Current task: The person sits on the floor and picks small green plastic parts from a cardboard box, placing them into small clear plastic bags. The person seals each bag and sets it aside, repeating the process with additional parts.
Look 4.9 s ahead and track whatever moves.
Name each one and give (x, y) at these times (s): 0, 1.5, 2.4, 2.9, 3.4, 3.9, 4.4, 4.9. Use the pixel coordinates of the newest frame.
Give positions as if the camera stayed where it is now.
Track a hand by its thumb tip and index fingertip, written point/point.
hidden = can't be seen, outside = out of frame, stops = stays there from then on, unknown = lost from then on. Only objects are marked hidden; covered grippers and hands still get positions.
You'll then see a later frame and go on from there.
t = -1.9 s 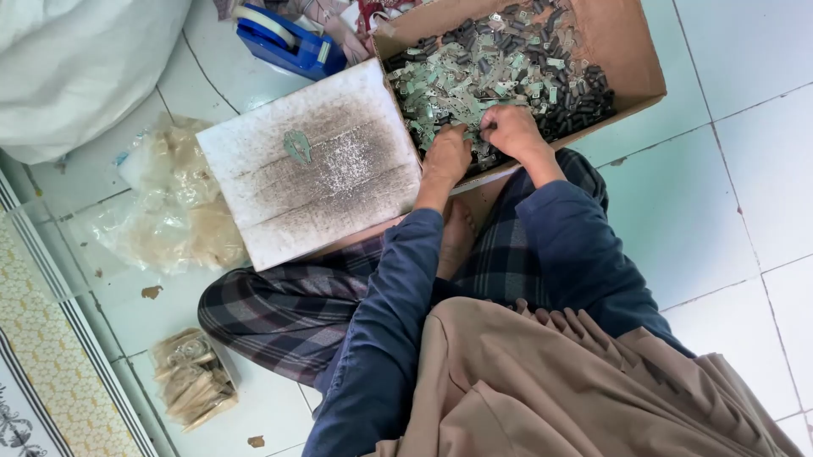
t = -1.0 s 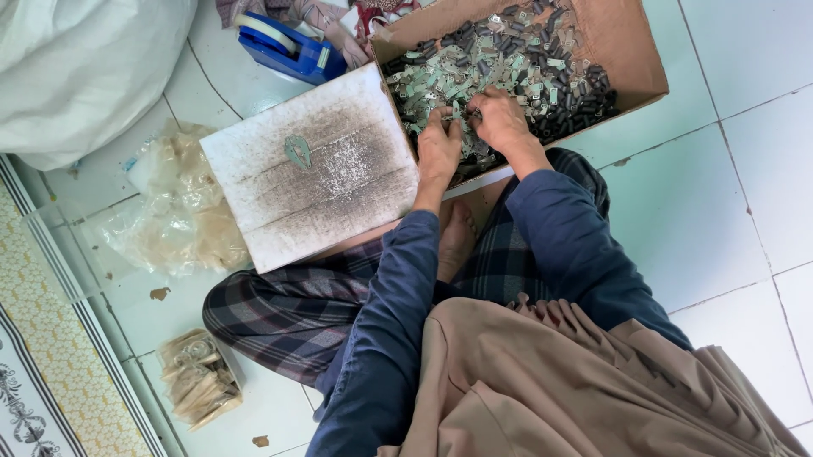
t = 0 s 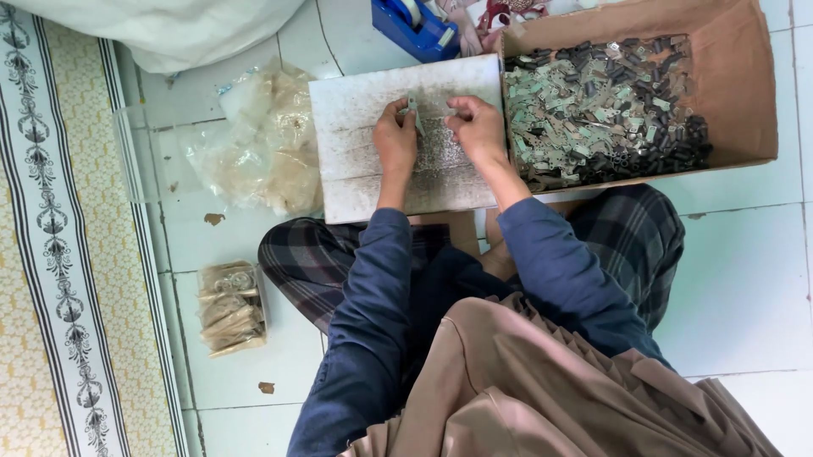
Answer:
curved green plastic part: (450, 114) (422, 116) stops
curved green plastic part: hidden hidden (489, 121) (441, 100) (436, 114) stops
curved green plastic part: hidden hidden hidden hidden hidden hidden (583, 137) (574, 123)
left hand: (408, 112)/(404, 102) (548, 153)/(559, 144) (471, 119)/(472, 112) (426, 124)/(425, 115) (522, 109)/(523, 100) (549, 174)/(542, 153) (542, 166)/(548, 152) (559, 139)/(563, 131)
right hand: (447, 118)/(447, 103) (577, 141)/(579, 135) (491, 122)/(496, 94) (439, 112)/(435, 82) (536, 99)/(537, 80) (588, 152)/(588, 138) (586, 137)/(580, 132) (577, 120)/(577, 113)

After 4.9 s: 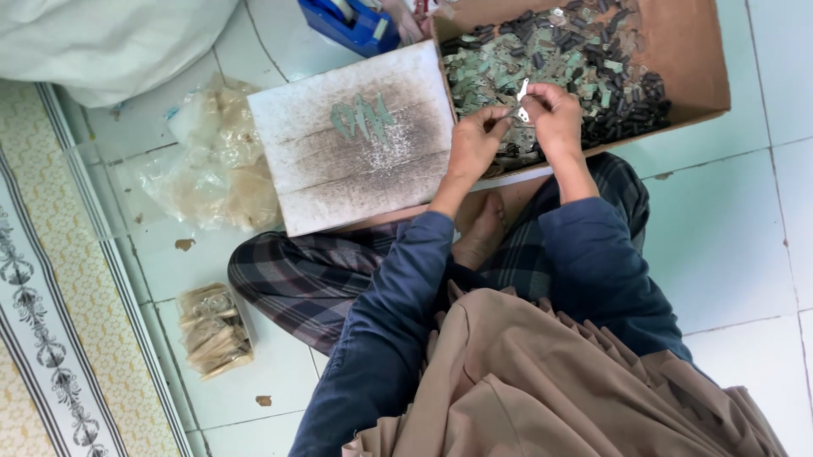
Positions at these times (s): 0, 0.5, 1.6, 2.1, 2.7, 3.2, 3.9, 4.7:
curved green plastic part: (522, 100) (368, 137) (369, 136) (369, 136) (369, 136) (369, 136) hidden hidden
curved green plastic part: hidden hidden hidden hidden (547, 103) (483, 119) (355, 129) hidden
left hand: (507, 120)/(511, 111) (358, 149)/(353, 138) (486, 145)/(503, 120) (488, 143)/(494, 130) (515, 116)/(519, 112) (477, 131)/(475, 125) (331, 164)/(329, 158) (226, 229)/(221, 220)
right hand: (525, 98)/(524, 90) (374, 143)/(369, 125) (542, 134)/(524, 126) (526, 130)/(523, 120) (554, 93)/(548, 84) (491, 106)/(487, 101) (356, 135)/(351, 123) (275, 202)/(242, 192)

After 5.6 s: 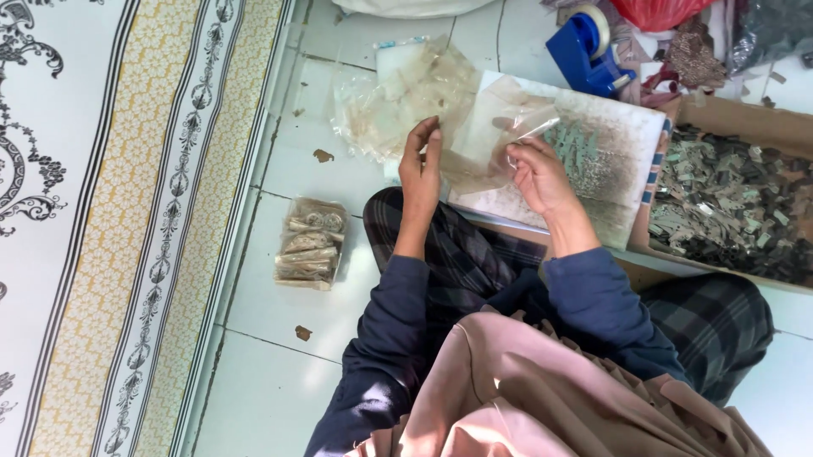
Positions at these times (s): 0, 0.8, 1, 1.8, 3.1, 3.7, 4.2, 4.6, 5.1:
small clear plastic bag: (493, 142) (549, 234) (558, 237) (544, 223) (568, 184) (584, 167) (586, 165) (555, 180) (552, 168)
left hand: (436, 134)/(432, 118) (562, 195)/(557, 189) (575, 208)/(564, 197) (529, 194)/(543, 173) (550, 173)/(569, 167) (557, 151)/(588, 130) (555, 154)/(587, 136) (539, 149)/(560, 138) (527, 150)/(546, 138)
right hand: (508, 147)/(512, 146) (620, 212)/(626, 173) (618, 228)/(632, 214) (564, 239)/(568, 238) (643, 128)/(644, 126) (591, 152)/(596, 149) (584, 161)/(599, 146) (593, 140)/(608, 126) (556, 167)/(565, 142)

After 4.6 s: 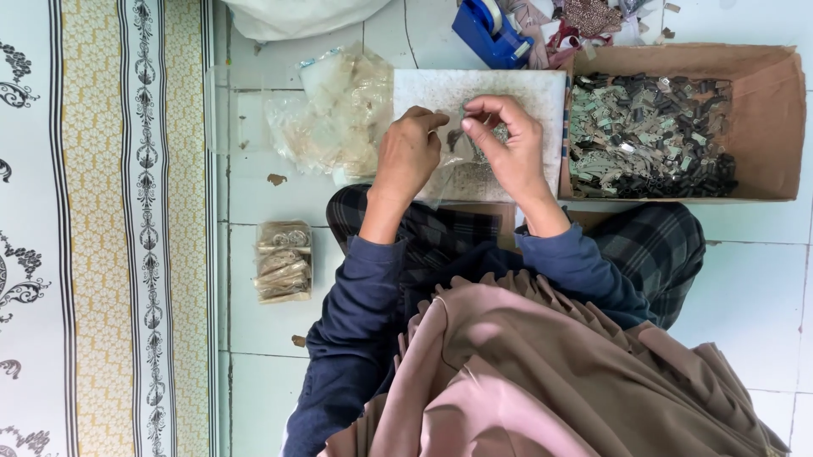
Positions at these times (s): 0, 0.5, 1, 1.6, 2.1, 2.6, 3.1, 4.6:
small clear plastic bag: (451, 157) (445, 148) (449, 146) (453, 153) (448, 158) (452, 144) (452, 145) (443, 139)
left hand: (430, 134)/(446, 120) (419, 138)/(433, 123) (417, 145)/(440, 119) (419, 150)/(443, 116) (419, 153)/(441, 126) (422, 136)/(441, 113) (416, 147)/(440, 112) (407, 143)/(430, 114)
right hand: (460, 120)/(468, 106) (475, 138)/(478, 113) (512, 108)/(515, 98) (501, 96)/(503, 85) (481, 116)/(489, 98) (508, 97)/(522, 91) (497, 106)/(502, 95) (485, 140)/(495, 124)

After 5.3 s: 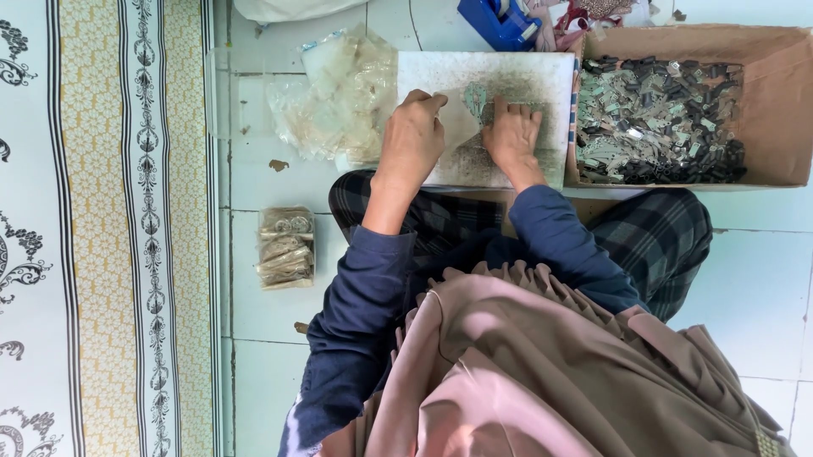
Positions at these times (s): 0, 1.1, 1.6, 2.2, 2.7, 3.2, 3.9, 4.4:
small clear plastic bag: (457, 124) (444, 121) (455, 119) (443, 117) (455, 119) (447, 113) (437, 117) (447, 115)
left hand: (430, 120)/(442, 99) (409, 120)/(429, 87) (422, 120)/(441, 95) (409, 114)/(426, 79) (425, 116)/(442, 85) (416, 115)/(435, 86) (397, 124)/(432, 78) (418, 114)/(440, 84)
right hand: (490, 127)/(498, 101) (477, 121)/(481, 120) (488, 77)/(504, 39) (485, 96)/(493, 80) (488, 106)/(490, 92) (492, 84)/(488, 77) (472, 120)/(456, 118) (485, 114)/(491, 106)

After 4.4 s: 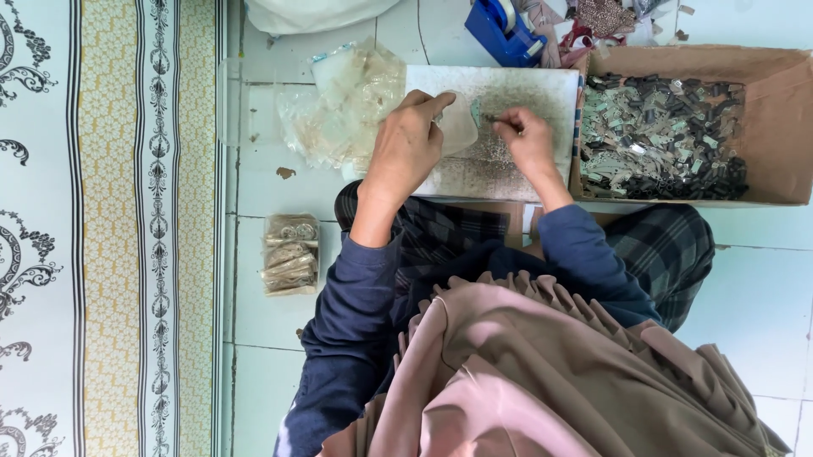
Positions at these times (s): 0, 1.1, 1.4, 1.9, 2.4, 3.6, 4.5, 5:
small clear plastic bag: (457, 128) (451, 129) (452, 132) (450, 135) (454, 137) (475, 99) (473, 195) (472, 196)
left hand: (429, 127)/(451, 98) (431, 129)/(446, 92) (434, 132)/(447, 94) (432, 135)/(447, 99) (438, 131)/(458, 93) (389, 116)/(393, 99) (460, 221)/(450, 192) (458, 225)/(458, 208)
right hand: (493, 127)/(498, 120) (474, 111)/(479, 110) (468, 114)/(477, 108) (477, 117)/(482, 111) (487, 96)/(492, 78) (489, 92)/(485, 88) (507, 190)/(486, 181) (473, 130)/(475, 127)

